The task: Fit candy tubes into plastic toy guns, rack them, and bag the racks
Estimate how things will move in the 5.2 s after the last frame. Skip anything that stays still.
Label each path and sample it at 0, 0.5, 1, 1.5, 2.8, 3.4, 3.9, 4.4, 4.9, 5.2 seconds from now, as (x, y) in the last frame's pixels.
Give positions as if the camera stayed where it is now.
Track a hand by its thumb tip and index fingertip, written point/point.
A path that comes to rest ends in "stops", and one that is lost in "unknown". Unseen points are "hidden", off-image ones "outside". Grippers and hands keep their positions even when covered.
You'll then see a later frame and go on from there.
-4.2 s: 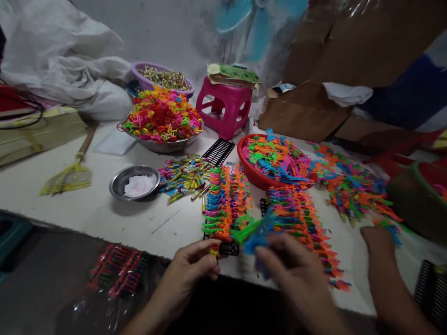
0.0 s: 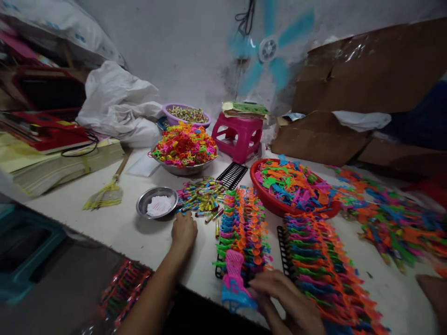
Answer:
pink and blue toy guns: (236, 282) (227, 265) (190, 295) (177, 322) (221, 298) (265, 334) (268, 292) (266, 291) (280, 309) (269, 282)
colorful candy tubes: (190, 219) (183, 219) (190, 234) (189, 256) (194, 284) (230, 310) (243, 311) (247, 309) hidden hidden
left hand: (195, 219)/(192, 215) (185, 223)/(183, 224) (192, 232)/(190, 227) (188, 254)/(191, 257) (210, 288)/(206, 305) (257, 333)/outside (250, 317)/(250, 303) (248, 312)/(253, 301) (241, 324)/(244, 302) (222, 299)/(226, 285)
right hand: (253, 291)/(247, 290) (246, 276)/(237, 273) (207, 282)/(200, 263) (186, 270)/(184, 287) (254, 298)/(246, 275) (271, 332)/(266, 286) (267, 306)/(262, 309) (265, 306)/(258, 309) (275, 308)/(267, 305) (268, 286)/(262, 288)

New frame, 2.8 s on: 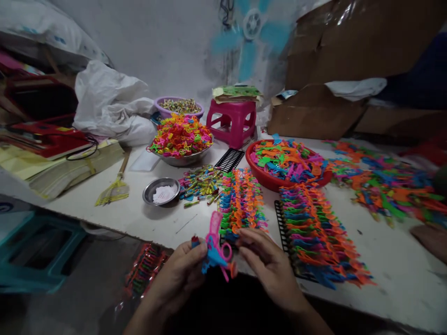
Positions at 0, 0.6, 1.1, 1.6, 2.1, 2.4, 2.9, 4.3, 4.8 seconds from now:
pink and blue toy guns: (218, 251) (254, 271) (259, 245) (258, 246) (273, 261) (264, 243) (259, 239) (258, 242) (264, 242)
colorful candy tubes: (196, 244) (226, 259) (239, 262) (243, 261) hidden hidden hidden hidden hidden
left hand: (208, 244)/(207, 258) (247, 270)/(243, 278) (244, 263)/(246, 257) (243, 261)/(249, 256) (240, 273)/(242, 259) (224, 259)/(227, 250) (231, 255)/(237, 248) (231, 252)/(234, 245) (230, 243)/(229, 245)
right hand: (245, 249)/(238, 232) (259, 269)/(254, 237) (258, 255)/(255, 259) (257, 255)/(251, 259) (269, 261)/(263, 260) (263, 246)/(258, 248) (267, 244)/(261, 244) (270, 244)/(269, 242) (264, 242)/(265, 242)

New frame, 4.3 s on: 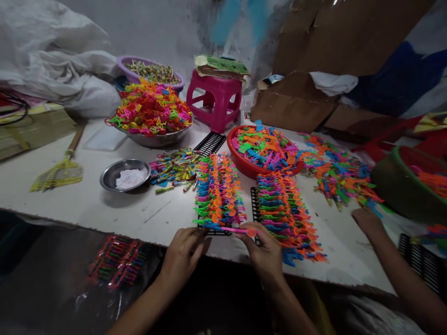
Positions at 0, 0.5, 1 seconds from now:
left hand: (205, 240)/(209, 232) (206, 230)/(205, 232) (202, 233)/(200, 236)
right hand: (245, 232)/(245, 230) (240, 229)/(241, 229) (235, 231)/(233, 231)

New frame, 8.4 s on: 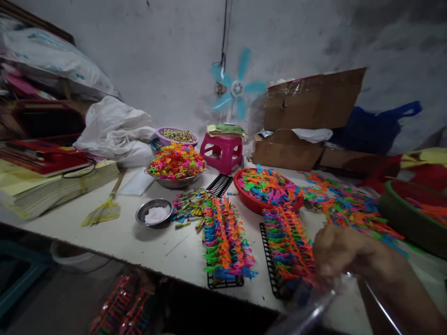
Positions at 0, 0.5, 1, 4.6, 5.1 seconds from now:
black rack of toy guns: (226, 242) (226, 242) (226, 242) (218, 240) (218, 252)
clear plastic bag: (226, 259) (255, 249) (235, 240) (232, 198) (228, 211)

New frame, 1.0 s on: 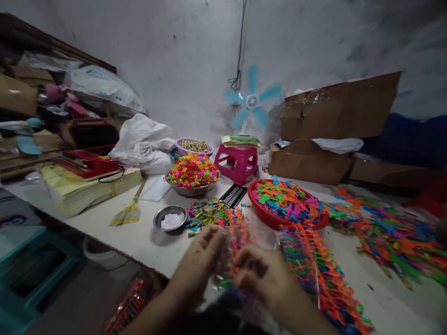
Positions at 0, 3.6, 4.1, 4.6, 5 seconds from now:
black rack of toy guns: (234, 244) (230, 255) (229, 268) stops
clear plastic bag: (244, 256) (245, 210) (240, 224) (249, 230) (243, 221)
left hand: (222, 232)/(221, 238) (213, 220)/(218, 222) (217, 243)/(216, 244) (213, 260)/(214, 260) (210, 233)/(211, 235)
right hand: (238, 257)/(244, 276) (253, 218)/(245, 228) (244, 239)/(244, 244) (246, 260)/(242, 262) (253, 242)/(254, 238)

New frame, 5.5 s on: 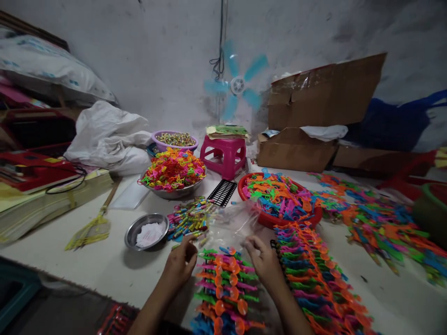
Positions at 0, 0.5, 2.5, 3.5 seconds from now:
black rack of toy guns: (223, 291) (223, 291) (231, 286) (233, 289)
clear plastic bag: (229, 228) (226, 233) (232, 229) (236, 239)
left hand: (196, 250)/(200, 240) (192, 253)/(197, 263) (217, 264)/(213, 269) (206, 262)/(206, 273)
right hand: (245, 239)/(242, 244) (237, 259)/(242, 252) unknown

